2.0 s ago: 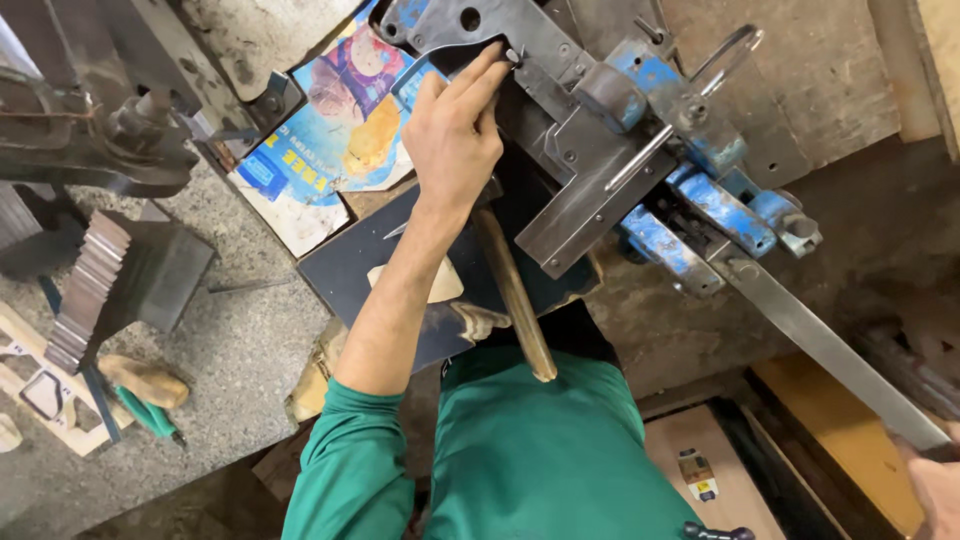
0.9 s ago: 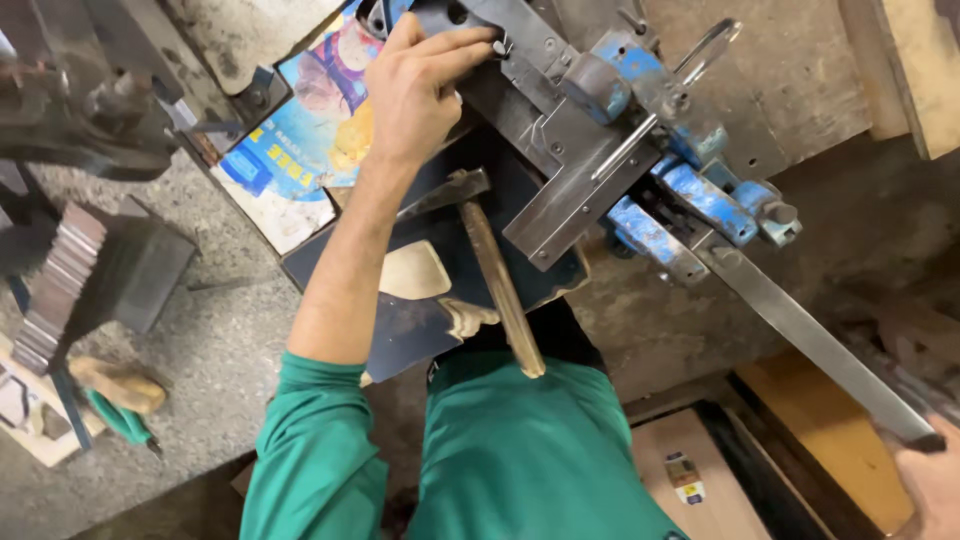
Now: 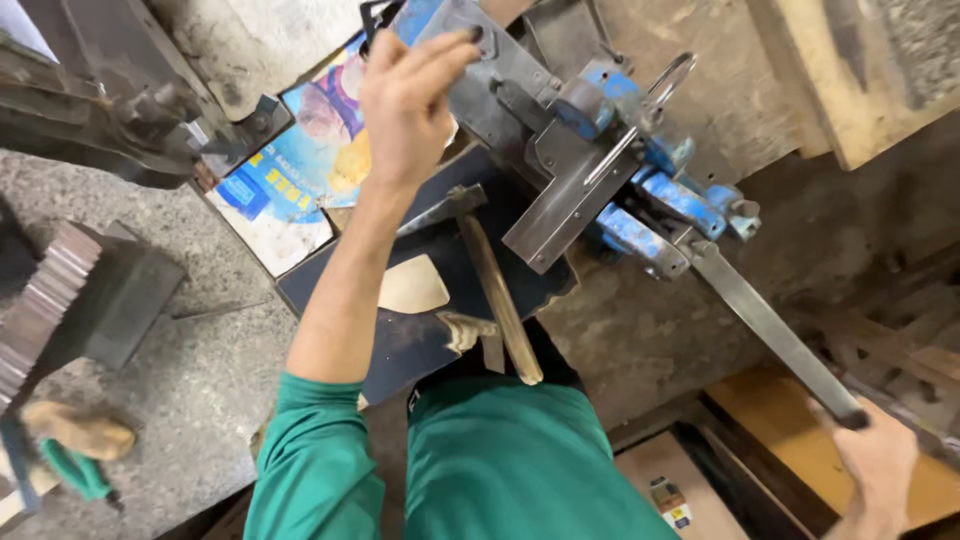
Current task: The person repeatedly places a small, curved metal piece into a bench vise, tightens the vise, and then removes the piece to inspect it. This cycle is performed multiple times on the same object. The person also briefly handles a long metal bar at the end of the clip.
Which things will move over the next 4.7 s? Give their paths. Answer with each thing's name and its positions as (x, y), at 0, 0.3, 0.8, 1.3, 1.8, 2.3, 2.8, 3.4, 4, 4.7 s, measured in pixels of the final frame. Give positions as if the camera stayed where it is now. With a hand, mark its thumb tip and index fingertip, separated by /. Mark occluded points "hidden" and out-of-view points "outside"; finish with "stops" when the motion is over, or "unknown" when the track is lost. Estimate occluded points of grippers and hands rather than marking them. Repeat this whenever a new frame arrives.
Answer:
curved steel strip loop: (382, 27) (347, 174) (167, 330) (228, 334) (220, 369) (193, 394) (182, 396) (222, 362) (211, 416) (205, 381)
pale wooden template block: (411, 285) (411, 285) (416, 278) (444, 277) (302, 341) (313, 343) (305, 354) (333, 347) (334, 390) (288, 333)
long flat steel lever bar: (777, 333) (677, 354) stops
left hand: (452, 66)/(476, 40) (330, 166)/(308, 79) (115, 344)/(117, 303) (181, 339)/(189, 313) (195, 375)/(209, 346) (179, 397)/(188, 384) (166, 400)/(169, 371) (187, 409)/(169, 354) (129, 479)/(194, 363) (225, 385)/(188, 359)
right hand: (813, 406)/(838, 401) (691, 355)/(706, 343) (387, 323)/(394, 277) (399, 322)/(417, 272) (223, 430)/(191, 365) (254, 428)/(206, 367) (257, 450)/(196, 384) (294, 406)/(297, 338) (286, 462)/(252, 394) (390, 324)/(362, 258)

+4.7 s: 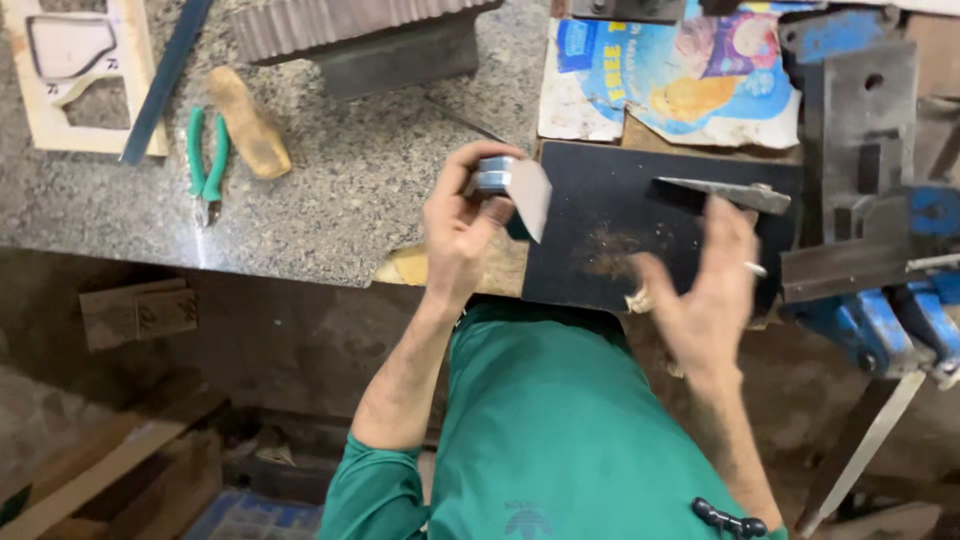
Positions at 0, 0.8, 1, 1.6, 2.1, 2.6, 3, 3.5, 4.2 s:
curved steel strip loop: (502, 187) (471, 140) (469, 136) (455, 136) (460, 135) (460, 216) (482, 250) (483, 277) (534, 244)
pale wooden template block: (528, 198) (467, 155) (466, 154) (452, 151) (457, 152) (479, 230) (497, 275) (504, 294) (535, 252)
wooden-handled hammer: (723, 225) (568, 225) (545, 222) (522, 212) (528, 191) (605, 230) stops
left hand: (514, 205)/(512, 159) (475, 164)/(468, 128) (471, 165)/(465, 125) (454, 159)/(450, 117) (451, 156)/(442, 114) (429, 236)/(441, 181) (444, 278)/(463, 222) (442, 327)/(462, 264) (458, 249)/(460, 188)
right hand: (640, 259)/(718, 199) (584, 271)/(606, 222) (559, 257)/(576, 219) (539, 234)/(549, 192) (546, 222)/(561, 155) (665, 234)/(688, 192) (500, 310)/(524, 232) (509, 318)/(550, 236) (637, 258)/(573, 232)

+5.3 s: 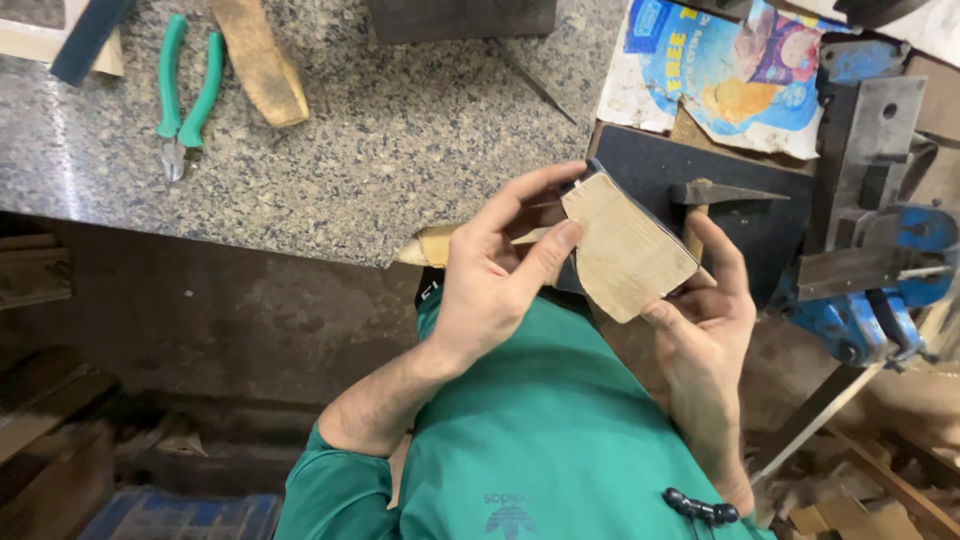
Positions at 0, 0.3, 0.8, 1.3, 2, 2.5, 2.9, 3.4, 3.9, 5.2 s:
curved steel strip loop: (639, 222) (624, 213) (608, 214) (650, 233) (641, 203) (597, 279) (566, 304) (566, 293) (605, 138) (680, 480)
pale wooden template block: (627, 249) (607, 237) (581, 217) (639, 253) (627, 211) (611, 296) (573, 314) (586, 315) (635, 177) (635, 177)
wooden-handled hammer: (694, 240) (694, 240) (694, 240) (694, 240) (694, 240) (694, 240) (694, 240) (694, 240) (717, 255) outside
left hand: (577, 232)/(576, 174) (609, 238)/(566, 148) (621, 210)/(592, 149) (654, 258)/(638, 194) (649, 225)/(648, 172) (593, 258)/(623, 220) (551, 299)/(558, 274) (556, 314)/(574, 285) (594, 164)/(609, 139) (674, 480)/(678, 475)
right hand: (646, 309)/(695, 230) (631, 295)/(667, 244) (593, 270)/(621, 253) (661, 281)/(661, 250) (673, 258)/(694, 222) (633, 307)/(607, 272) (596, 335)/(574, 307) (614, 348)/(570, 314) (648, 272)/(701, 264) outside

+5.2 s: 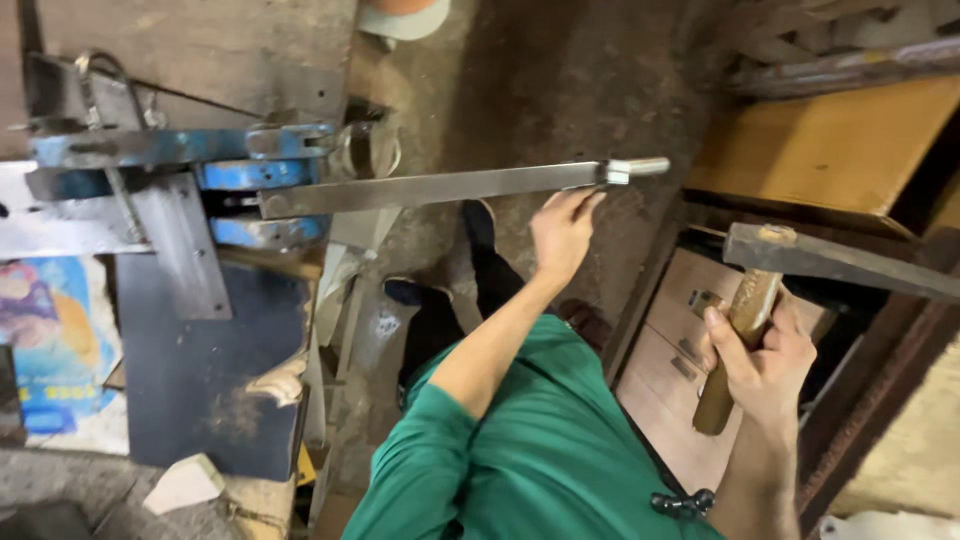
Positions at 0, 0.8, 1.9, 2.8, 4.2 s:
curved steel strip loop: (603, 180) (429, 197) (425, 191) (437, 178) (392, 252)
wooden-handled hammer: (753, 300) (485, 269) (459, 247) (496, 235) (555, 295)
left hand: (599, 195)/(594, 184) (426, 235)/(424, 214) (432, 215)/(426, 205) (442, 217)/(433, 208) (351, 273)/(348, 228)
right hand: (715, 313)/(739, 280) (502, 281)/(514, 239) (479, 267)/(488, 233) (500, 252)/(514, 230) (570, 284)/(589, 216)

